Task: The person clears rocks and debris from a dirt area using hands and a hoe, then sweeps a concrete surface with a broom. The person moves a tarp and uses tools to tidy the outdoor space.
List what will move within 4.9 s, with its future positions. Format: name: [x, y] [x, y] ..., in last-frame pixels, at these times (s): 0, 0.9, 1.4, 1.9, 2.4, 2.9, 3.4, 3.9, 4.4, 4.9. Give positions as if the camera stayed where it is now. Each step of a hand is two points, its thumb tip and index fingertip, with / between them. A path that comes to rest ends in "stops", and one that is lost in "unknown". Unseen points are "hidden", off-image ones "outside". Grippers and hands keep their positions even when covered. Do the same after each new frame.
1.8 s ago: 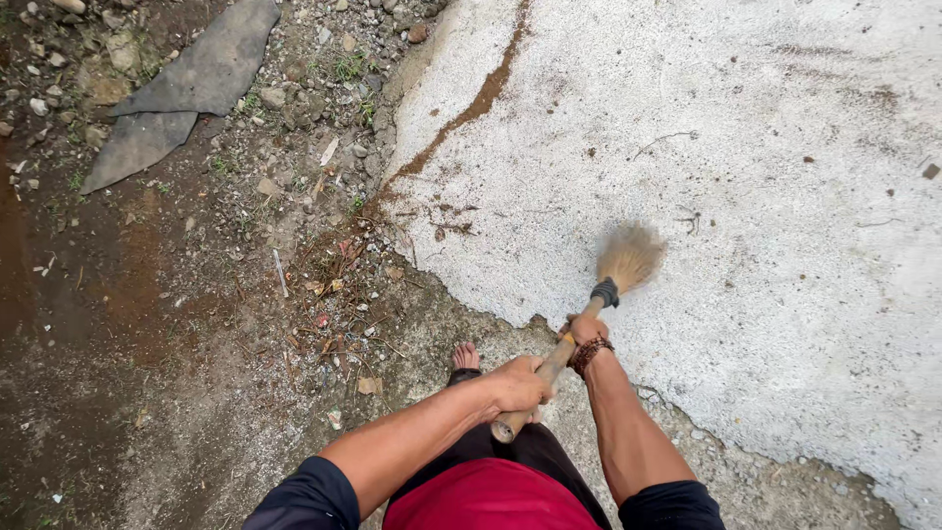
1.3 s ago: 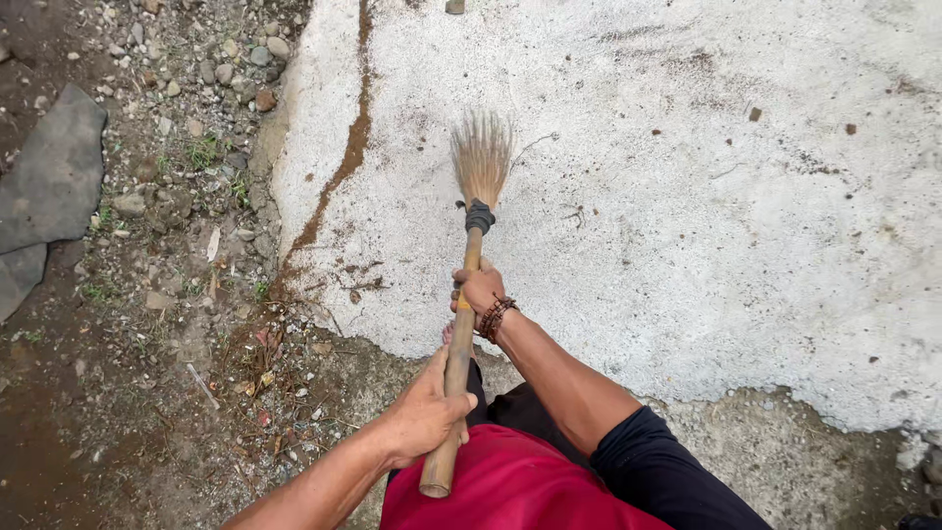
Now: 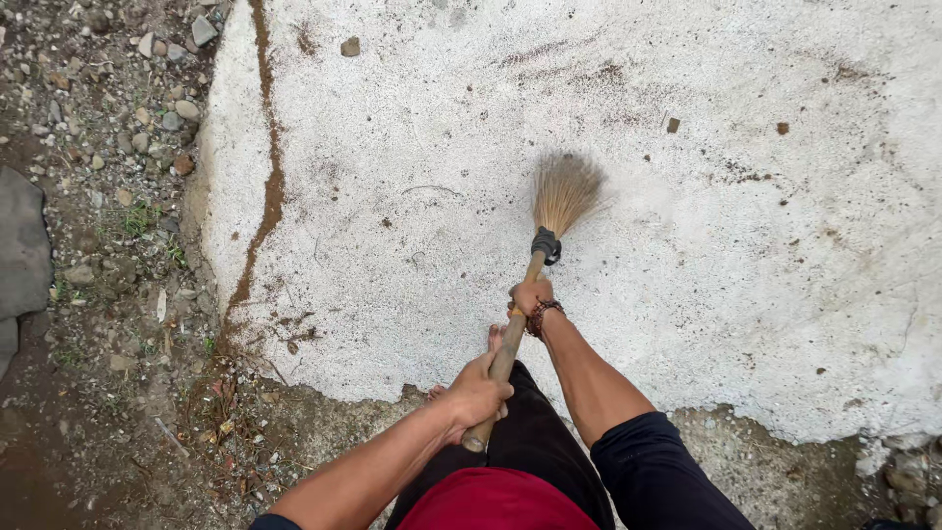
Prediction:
stick broom with wooden handle: [533, 274] [306, 399] [305, 303] [201, 418] [260, 451] [203, 470] [165, 485] [192, 206] [227, 44] [174, 134]
left hand: [513, 390]/[512, 368] [336, 508]/[334, 490] [315, 428]/[318, 399] [218, 523]/[221, 487] outside outside outside [169, 336]/[187, 310] [181, 150]/[196, 147] [140, 216]/[161, 212]
right hand: [519, 286]/[522, 285] [326, 405]/[332, 398] [332, 318]/[336, 307] [240, 427]/[244, 417] [287, 438]/[298, 432] [248, 461]/[258, 453] [207, 479]/[210, 465] [223, 227]/[233, 219] [267, 81]/[273, 76] [184, 177]/[193, 172]

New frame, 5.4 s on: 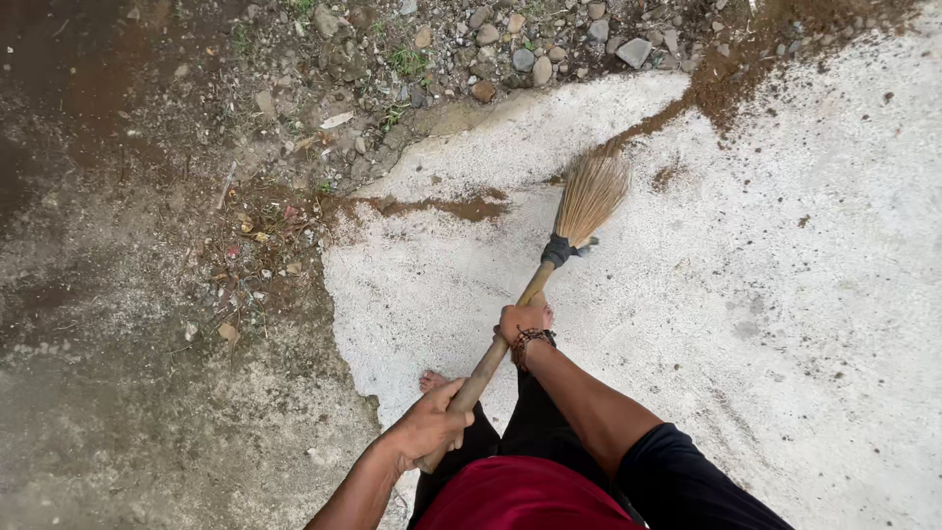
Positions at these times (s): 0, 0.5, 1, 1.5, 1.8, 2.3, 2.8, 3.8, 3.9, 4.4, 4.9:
stick broom with wooden handle: [534, 289] [318, 373] [304, 348] [301, 270] [232, 293] [347, 291] [500, 289] outside outside outside outside
left hand: [470, 426]/[474, 395] [316, 522]/[312, 482] [271, 456]/[279, 434] [241, 391]/[257, 362] [201, 409]/[210, 383] [213, 397]/[249, 358] [371, 291]/[391, 282] outside outside outside outside
right hand: [482, 319]/[485, 327] [327, 388]/[335, 378] [324, 342]/[331, 333] [310, 295]/[324, 283] [253, 317]/[265, 305] [351, 293]/[359, 292] [499, 282]/[495, 280] outside outside/[633, 5] outside outside

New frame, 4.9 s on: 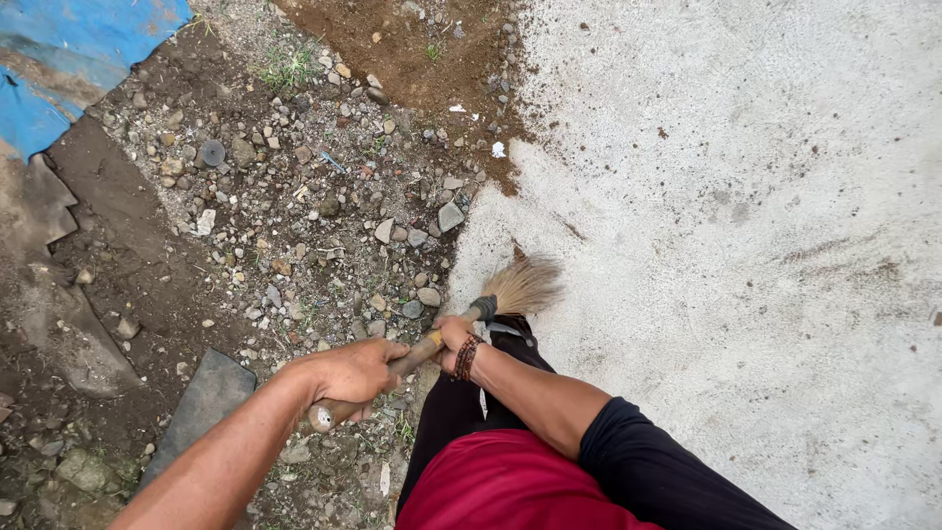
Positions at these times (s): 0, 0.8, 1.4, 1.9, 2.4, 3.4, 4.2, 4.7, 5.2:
stick broom with wooden handle: [459, 322] [486, 190] [641, 173] [683, 65] outside outside outside outside outside
left hand: [398, 383]/[409, 362] [472, 287]/[458, 247] [607, 195]/[596, 177] [630, 111]/[620, 78] outside outside outside outside outside
right hand: [437, 316]/[437, 316] [452, 207]/[461, 210] [584, 189]/[582, 201] [621, 94]/[622, 102] outside outside outside outside outside

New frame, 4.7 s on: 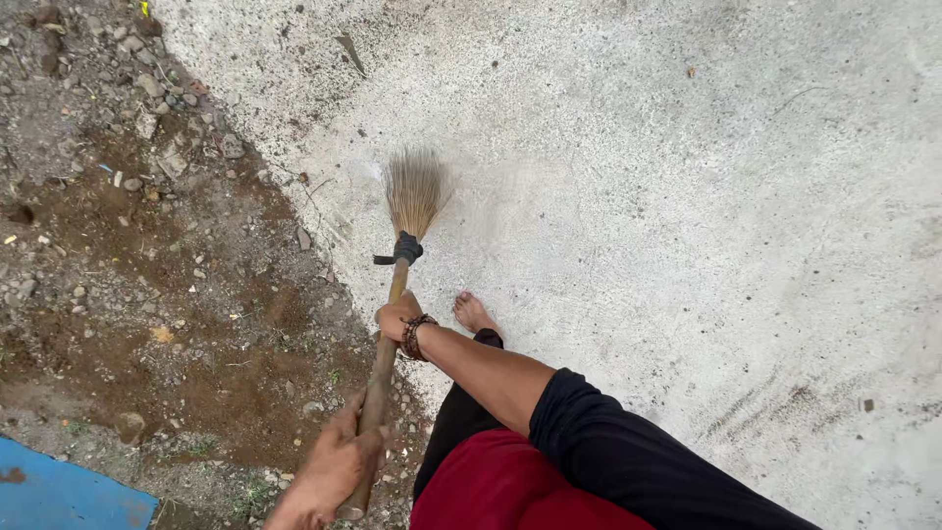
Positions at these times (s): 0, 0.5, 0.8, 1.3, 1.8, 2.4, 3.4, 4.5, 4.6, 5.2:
stick broom with wooden handle: [396, 293] [369, 276] [343, 161] [195, 65] outside outside outside outside outside outside
left hand: [403, 429]/[393, 392] [368, 400]/[371, 378] [352, 298]/[339, 263] [183, 106]/[173, 120] [204, 38]/[231, 47] outside/[31, 80] outside outside outside outside
right hand: [393, 307]/[399, 301] [385, 294]/[392, 288] [351, 193]/[359, 191] [230, 121]/[237, 125] [309, 48]/[313, 55] [164, 64]/[169, 62] outside outside outside outside

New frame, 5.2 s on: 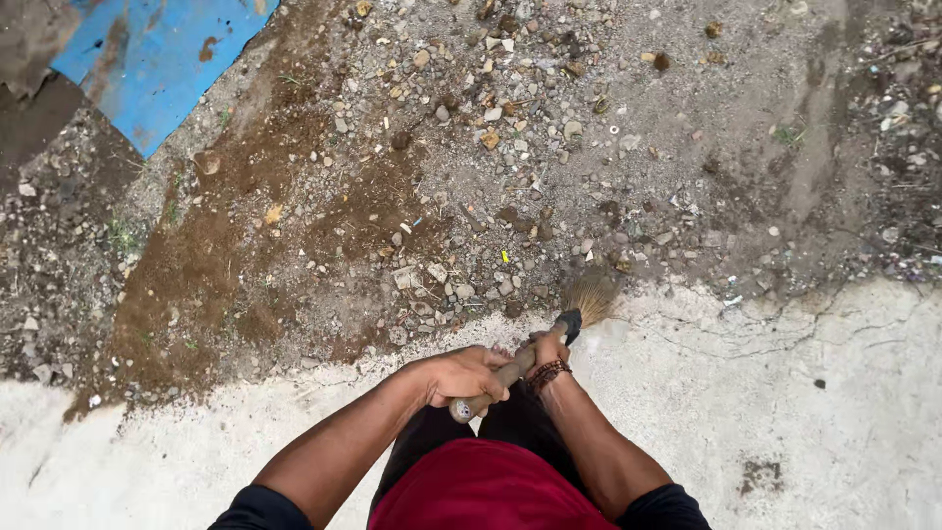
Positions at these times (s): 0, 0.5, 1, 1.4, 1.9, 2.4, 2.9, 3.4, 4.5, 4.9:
stick broom with wooden handle: [549, 339] [523, 343] [350, 451] [205, 460] [44, 473] outside outside outside outside outside
left hand: [498, 394]/[513, 371] [439, 478]/[463, 419] outside outside outside outside outside outside outside outside
right hand: [543, 330]/[539, 334] [513, 334]/[512, 335] [361, 426]/[369, 422] [240, 434]/[245, 428] [108, 443]/[115, 439] outside outside outside outside outside

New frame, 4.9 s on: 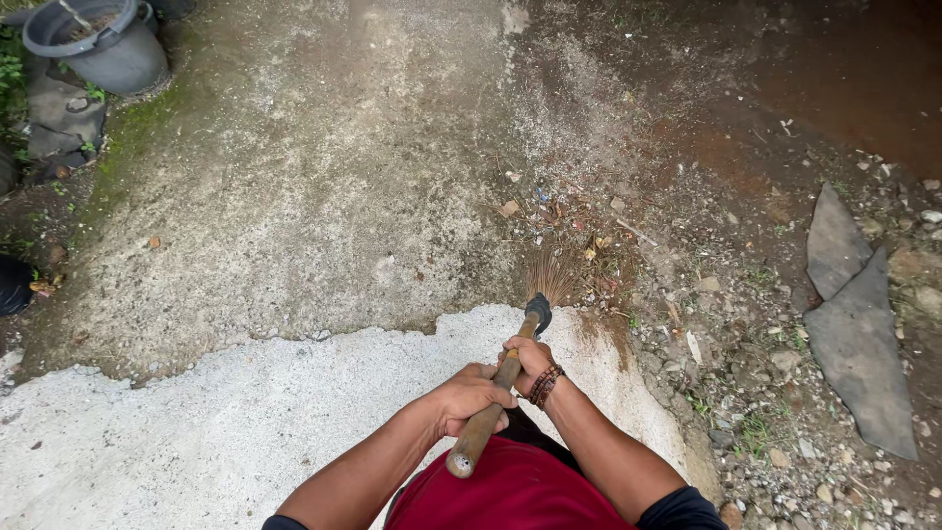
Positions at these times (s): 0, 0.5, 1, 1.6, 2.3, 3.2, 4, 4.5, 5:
stick broom with wooden handle: [521, 343] [433, 181] [428, 129] [504, 86] [509, 65] [546, 15] outside [591, 45] [620, 51]
left hand: [514, 399]/[513, 385] [423, 200]/[426, 195] [437, 135]/[434, 136] [493, 73]/[493, 79] [480, 40]/[483, 56] outside outside outside/[577, 5] [600, 3]/[607, 20]
right hand: [507, 343]/[507, 344] [418, 204]/[418, 211] [421, 149]/[422, 159] [489, 108]/[493, 116] [495, 83]/[496, 91] [529, 28]/[534, 36] outside/[565, 5] [577, 67]/[577, 69] [605, 62]/[607, 67]

